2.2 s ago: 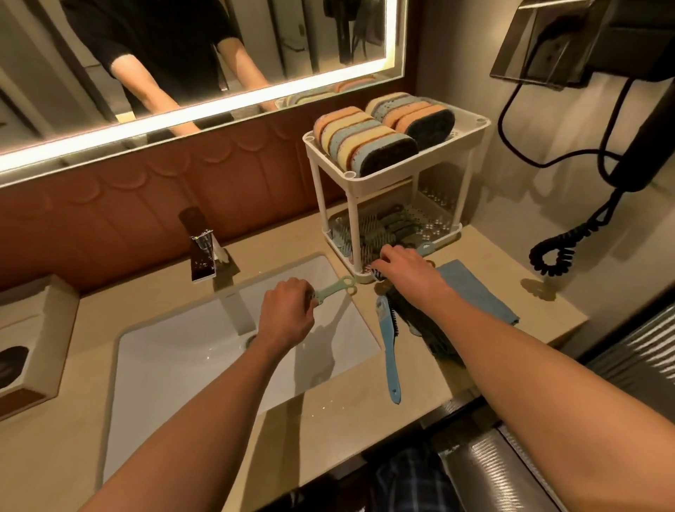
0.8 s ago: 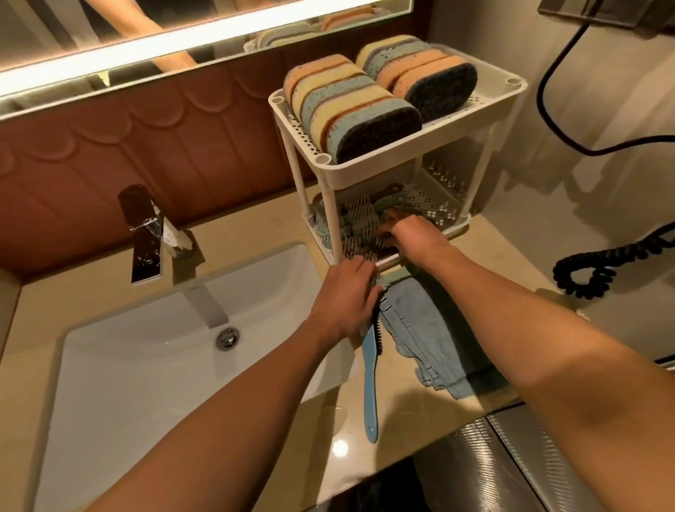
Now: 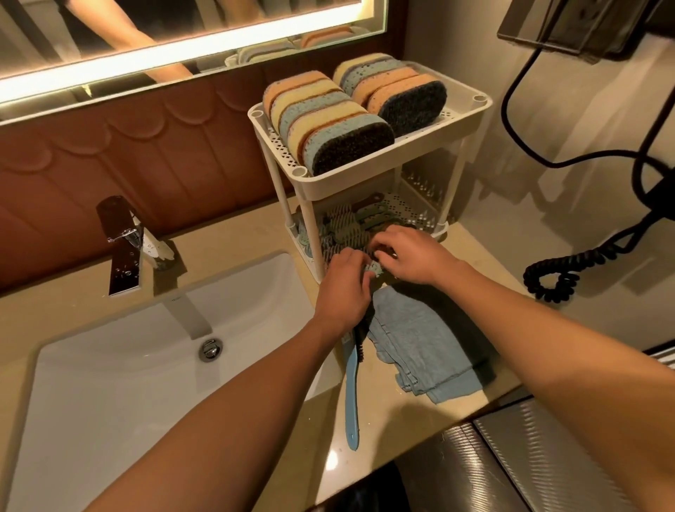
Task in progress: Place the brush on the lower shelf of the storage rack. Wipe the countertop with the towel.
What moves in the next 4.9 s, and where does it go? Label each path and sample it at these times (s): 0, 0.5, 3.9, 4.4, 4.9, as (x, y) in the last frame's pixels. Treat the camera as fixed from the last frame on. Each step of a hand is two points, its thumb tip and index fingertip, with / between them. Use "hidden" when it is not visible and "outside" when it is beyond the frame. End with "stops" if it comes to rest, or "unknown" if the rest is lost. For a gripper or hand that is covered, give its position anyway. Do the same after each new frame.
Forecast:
pale green scrub brush: (373, 269) (373, 252) hidden hidden hidden
long blue brush with black bristles: (351, 382) (351, 382) (415, 206) (416, 206) (420, 217)
blue-grey towel: (427, 341) (427, 341) (427, 341) (436, 337) (426, 359)
left hand: (371, 268)/(370, 262) (373, 271)/(369, 248) (395, 310)/(406, 307) (392, 292)/(405, 287) (394, 269)/(391, 267)
right hand: (377, 253)/(372, 250) (379, 253)/(374, 241) (418, 216)/(418, 209) (420, 223)/(415, 211) (413, 251)/(405, 265)

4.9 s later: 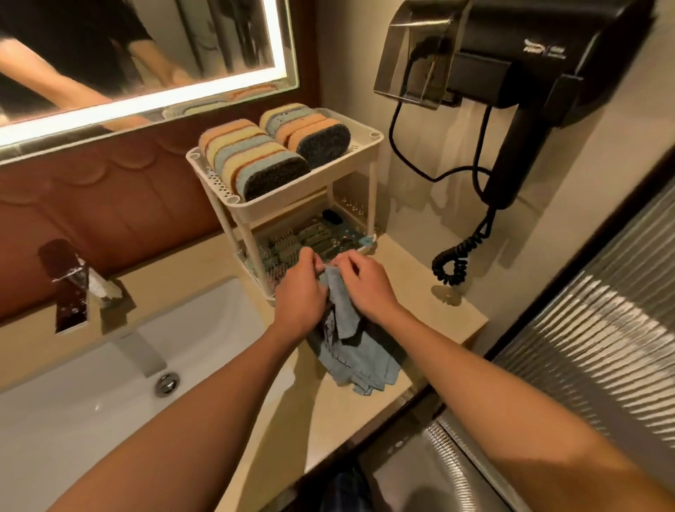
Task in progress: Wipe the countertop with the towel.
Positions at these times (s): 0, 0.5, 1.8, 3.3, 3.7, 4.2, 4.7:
blue-grey towel: (353, 338) (219, 421) outside outside outside outside outside
left hand: (324, 272)/(322, 271) (173, 327)/(180, 335) outside outside outside outside outside
right hand: (341, 257)/(337, 270) (222, 340)/(212, 336) outside outside outside outside outside

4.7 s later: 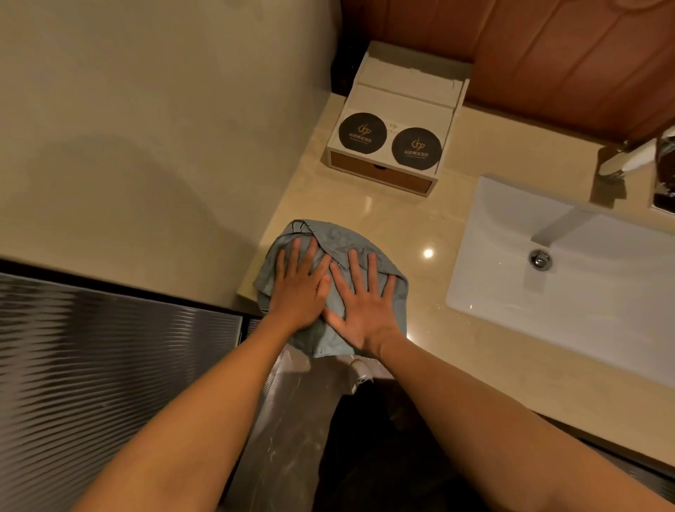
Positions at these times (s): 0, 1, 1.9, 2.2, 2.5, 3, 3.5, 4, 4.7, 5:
blue-grey towel: (332, 287) (499, 353) outside outside outside outside outside (661, 414) (519, 333) (471, 254)
left hand: (327, 275)/(325, 250) (498, 344)/(486, 311) outside outside outside outside outside (661, 392)/(647, 365) (512, 303)/(493, 287) (470, 226)/(456, 210)
right hand: (322, 306)/(337, 262) (498, 384)/(506, 332) outside outside outside outside outside (659, 412)/(652, 375) (520, 320)/(518, 291) (479, 246)/(490, 222)

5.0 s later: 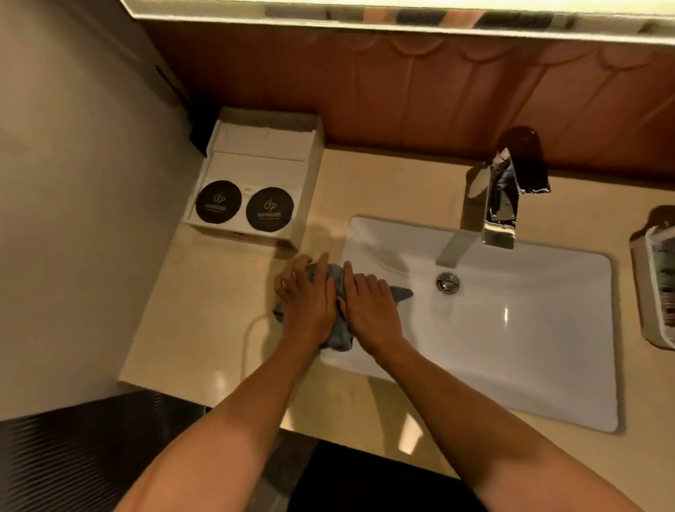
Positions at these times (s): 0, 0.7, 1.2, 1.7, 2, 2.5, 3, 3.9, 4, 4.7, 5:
blue-grey towel: (335, 306) (350, 219) (365, 188) (383, 184) (414, 188) (451, 225) (535, 230) (557, 207) (554, 211) (562, 272) (560, 301)
left hand: (327, 280)/(319, 262) (347, 216)/(342, 211) (357, 173)/(351, 173) (379, 178)/(368, 155) (422, 187)/(413, 162) (466, 244)/(463, 207) (555, 248)/(528, 216) (571, 206)/(548, 176) (561, 212)/(547, 182) (552, 243)/(548, 239) (547, 262)/(554, 273)
right hand: (341, 297)/(353, 269) (354, 202)/(356, 187) (362, 204)/(382, 165) (373, 205)/(383, 169) (414, 216)/(431, 184) (473, 255)/(479, 237) (532, 264)/(562, 225) (559, 202)/(570, 191) (557, 218)/(569, 203) (592, 273)/(580, 256) (603, 274)/(578, 279)

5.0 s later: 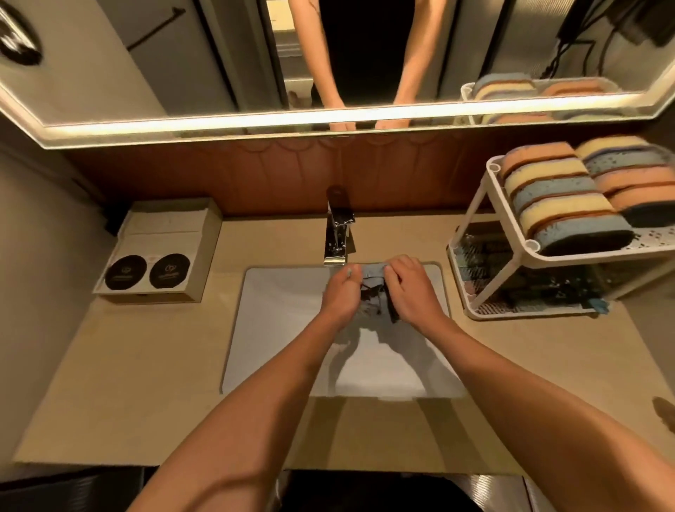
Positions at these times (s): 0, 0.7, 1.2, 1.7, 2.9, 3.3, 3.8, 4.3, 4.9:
blue-grey towel: (373, 292) (341, 280) (305, 308) (298, 310) (312, 308) (308, 312) (306, 303) (308, 305) (313, 300)
left hand: (356, 266)/(369, 274) (347, 331)/(340, 303) (303, 302)/(300, 285) (295, 299)/(297, 282) (304, 325)/(301, 296) (300, 315)/(310, 291) (305, 324)/(304, 319) (293, 303)/(304, 278) (303, 316)/(303, 311)
right hand: (388, 267)/(380, 274) (361, 249)/(335, 236) (321, 303)/(340, 251) (310, 294)/(304, 272) (319, 321)/(318, 292) (308, 338)/(319, 324) (327, 309)/(320, 270) (312, 323)/(317, 315) (314, 323)/(318, 279)

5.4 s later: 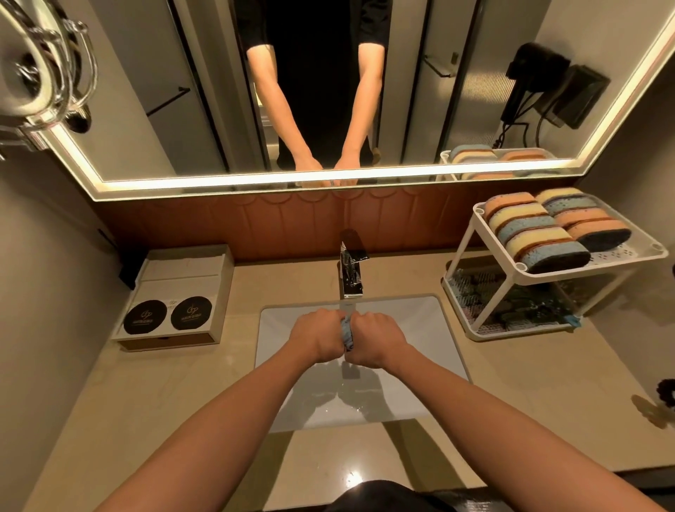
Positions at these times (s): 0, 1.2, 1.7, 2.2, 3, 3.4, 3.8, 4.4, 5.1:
left hand: (340, 345)/(343, 332) (347, 340)/(335, 317) (356, 326)/(355, 312) (320, 291)/(329, 298) (326, 302)/(332, 296) (327, 293)/(326, 293) (312, 284)/(316, 287) (320, 285)/(315, 290) (314, 294)/(293, 293)
right hand: (353, 350)/(357, 333) (348, 349)/(352, 310) (345, 302)/(349, 296) (363, 286)/(362, 300) (346, 290)/(339, 294) (356, 298)/(344, 293) (364, 291)/(355, 291) (376, 308)/(363, 341) (373, 296)/(358, 296)

